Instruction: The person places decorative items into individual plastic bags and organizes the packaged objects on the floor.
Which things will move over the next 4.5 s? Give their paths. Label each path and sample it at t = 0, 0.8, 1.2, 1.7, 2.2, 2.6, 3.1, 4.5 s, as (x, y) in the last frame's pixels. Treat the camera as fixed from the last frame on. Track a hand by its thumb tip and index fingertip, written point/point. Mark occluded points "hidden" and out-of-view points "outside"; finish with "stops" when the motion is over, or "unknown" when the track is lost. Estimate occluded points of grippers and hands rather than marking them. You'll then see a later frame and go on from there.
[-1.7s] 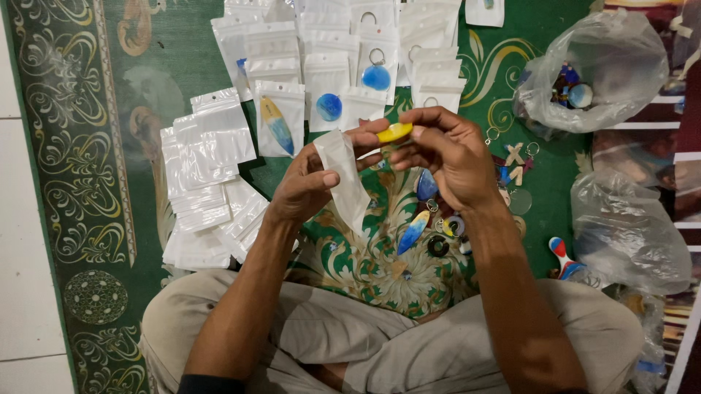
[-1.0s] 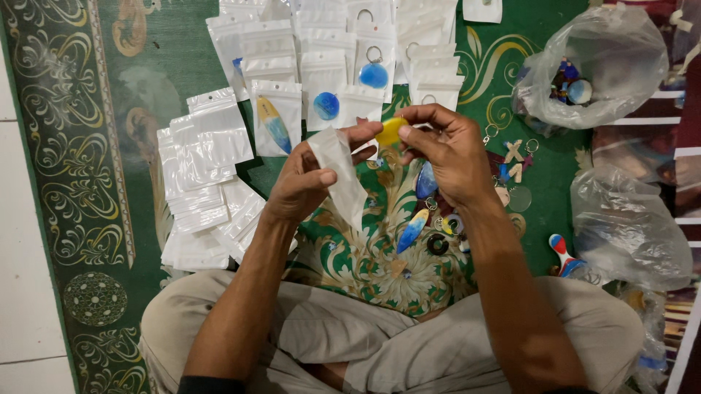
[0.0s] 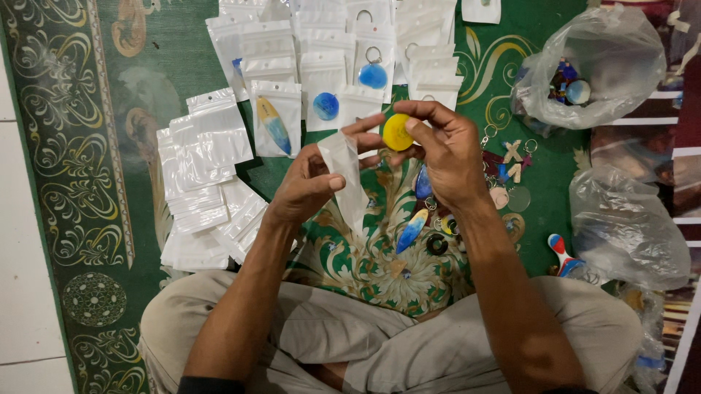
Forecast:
round yellow keychain: (398, 132) (380, 141) (378, 141) (381, 147) (381, 141) (382, 143) (381, 144) (376, 127)
left hand: (347, 185)/(380, 137) (318, 166)/(370, 144) (309, 158)/(368, 140) (307, 161)/(375, 143) (303, 160)/(373, 143) (301, 159)/(374, 142) (298, 160)/(372, 140) (345, 180)/(370, 135)
right hand: (405, 120)/(398, 107) (370, 162)/(379, 116) (367, 167)/(373, 114) (379, 153)/(372, 119) (376, 162)/(392, 119) (364, 176)/(379, 115) (380, 159)/(378, 112) (384, 136)/(375, 119)

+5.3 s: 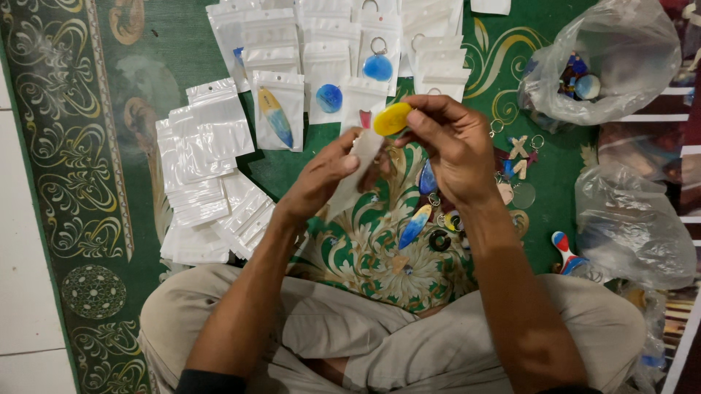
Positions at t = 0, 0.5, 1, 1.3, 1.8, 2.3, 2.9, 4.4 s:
round yellow keychain: (391, 118) (375, 143) (357, 169) (360, 154) (369, 164) (365, 170) (365, 178) (364, 153)
small white zip bag: (353, 175) (349, 177) (352, 172) (361, 150) (370, 154) (367, 163) (364, 172) (363, 145)
left hand: (355, 160)/(386, 142) (345, 153)/(387, 168) (339, 139)/(386, 148) (372, 162)/(372, 161) (363, 138)/(370, 132) (355, 134)/(357, 145) (374, 149)/(372, 144) (351, 129)/(352, 137)
right hand: (413, 113)/(407, 99) (391, 130)/(384, 117) (371, 153)/(369, 129) (387, 131)/(385, 120) (382, 139)/(387, 142) (377, 140)/(380, 140) (376, 145)/(386, 151) (366, 142)/(377, 145)

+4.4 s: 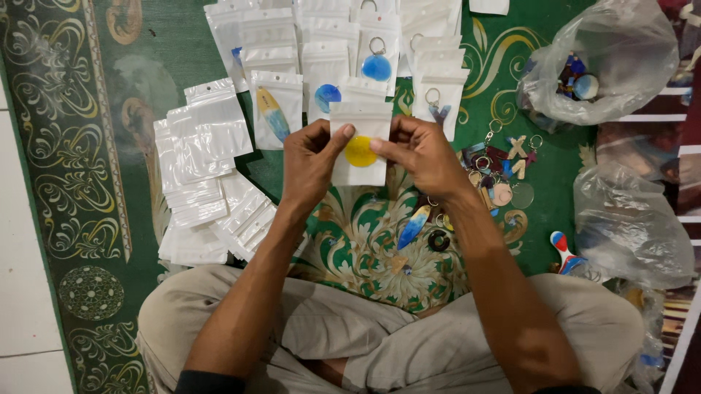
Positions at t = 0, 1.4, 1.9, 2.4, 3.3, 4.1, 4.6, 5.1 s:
round yellow keychain: (361, 151) (475, 21) (476, 28) stops
small white zip bag: (360, 143) (480, 8) (479, 20) stops
small white zip bag: hidden hidden (219, 111) (257, 141) (397, 142) (395, 138) (380, 132) (385, 136)
left hand: (348, 127)/(349, 136) (221, 125)/(171, 106) (216, 119)/(203, 108) (245, 118)/(253, 114) (402, 186)/(394, 139) (377, 161)/(387, 157) (377, 170)/(373, 167) (376, 174)/(371, 162)
right hand: (363, 140)/(374, 144) (489, 2)/outside (250, 118)/(252, 90) (265, 110)/(262, 104) (395, 152)/(402, 167) (375, 156)/(390, 171) (389, 160)/(399, 175) (390, 165)/(402, 178)

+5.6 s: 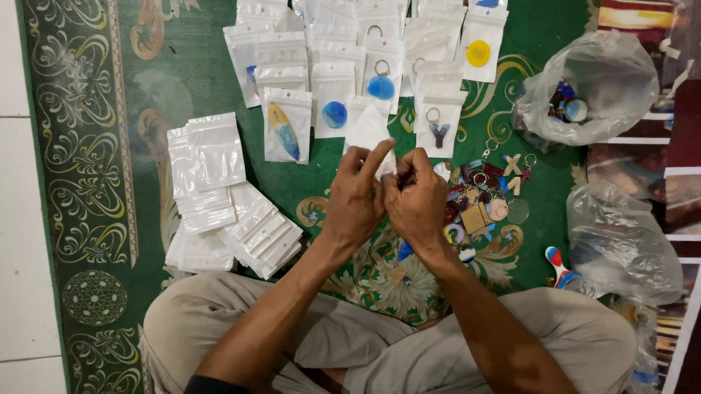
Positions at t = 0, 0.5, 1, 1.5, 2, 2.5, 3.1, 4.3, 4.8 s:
small white zip bag: (371, 140) (380, 169) (373, 168) (376, 164) (376, 165) (362, 155) (405, 223) (385, 204) (389, 207)
blue and tan surfboard keychain: (405, 248) (405, 248) (405, 248) (405, 248) (405, 248) (405, 248) hidden (408, 219) (417, 226)
dark red keychain: hidden hidden hidden hidden hidden hidden hidden (425, 193) (439, 192)
left hand: (371, 178)/(391, 139) (399, 198)/(391, 146) (385, 186)/(381, 140) (374, 180)/(384, 145) (382, 173)/(385, 136) (385, 171)/(358, 131) (417, 245)/(401, 211) (399, 213)/(398, 196) (404, 217)/(405, 198)
right hand: (398, 175)/(402, 177) (393, 159)/(403, 158) (390, 164)/(381, 163) (364, 176)/(357, 201) (367, 179)/(373, 185) (425, 158)/(433, 149) (412, 230)/(431, 231) (423, 205)/(429, 184) (443, 191)/(440, 181)

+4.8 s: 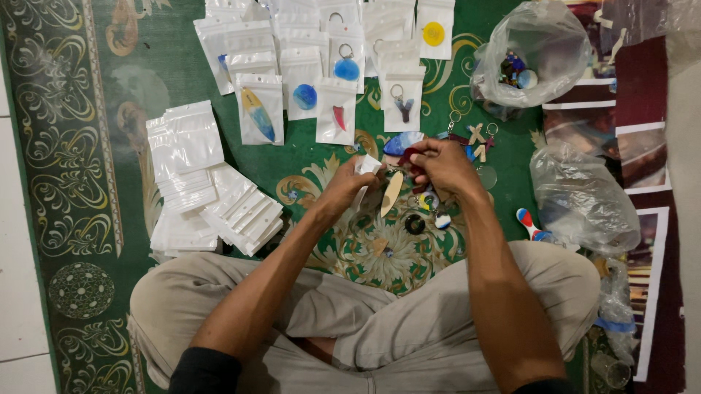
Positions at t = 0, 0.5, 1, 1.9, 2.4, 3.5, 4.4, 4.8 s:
small white zip bag: (364, 178) (360, 172) (365, 188) (343, 151) (315, 136) (282, 129) (277, 117) (281, 116)
blue and tan surfboard keychain: (391, 194) (391, 194) (390, 197) (377, 149) (342, 101) (334, 71) (329, 67) (329, 68)
dark red keychain: (409, 159) (396, 163) hidden hidden (406, 175) stops
left hand: (378, 186)/(378, 169) (375, 175)/(373, 163) (390, 193)/(385, 186) (354, 149)/(358, 136) (320, 131)/(339, 107) (272, 119)/(311, 87) (267, 123)/(304, 76) (277, 126)/(311, 80)
right hand: (412, 159)/(410, 152) (403, 161)/(402, 155) (391, 181)/(405, 189) (379, 149)/(374, 117) (343, 106)/(347, 61) (376, 68)/(365, 62) (341, 96)/(353, 82) (347, 90)/(354, 69)

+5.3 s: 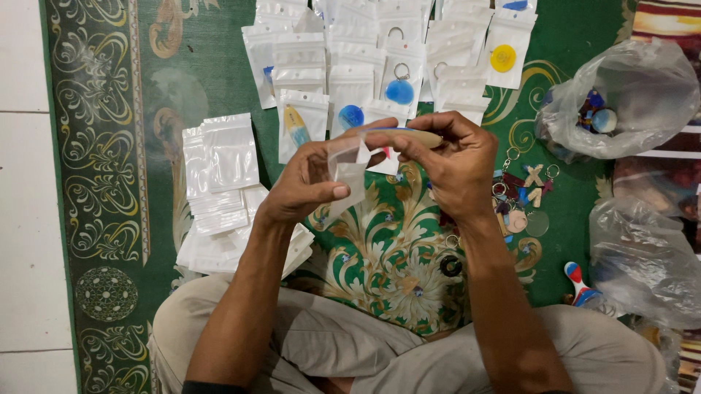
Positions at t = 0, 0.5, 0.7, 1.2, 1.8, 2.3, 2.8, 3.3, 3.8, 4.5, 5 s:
small white zip bag: (347, 175) (348, 165) (364, 176) (334, 166) (366, 186) (384, 214) (385, 208) (378, 200) (374, 189) (360, 153) (365, 153)
blue and tan surfboard keychain: (401, 137) (387, 121) (394, 125) (396, 116) (420, 154) (423, 177) (426, 177) (418, 166) (408, 148) (416, 128) (385, 145)
left hand: (348, 193)/(384, 139) (367, 199)/(378, 125) (377, 212)/(391, 143) (326, 166)/(362, 110) (366, 215)/(391, 187) (387, 238)/(418, 198) (382, 234)/(412, 199) (376, 226)/(407, 185) (375, 219)/(396, 174) (381, 172)/(359, 123) (375, 172)/(369, 119)
right hand: (396, 139)/(411, 122) (434, 118)/(426, 112) (441, 116)/(444, 103) (431, 117)/(441, 100) (460, 111)/(452, 100) (437, 115)/(422, 111) (455, 117)/(429, 106) (434, 124)/(416, 112) (421, 137)/(413, 109) (416, 130)/(430, 108) (389, 147)/(402, 122)

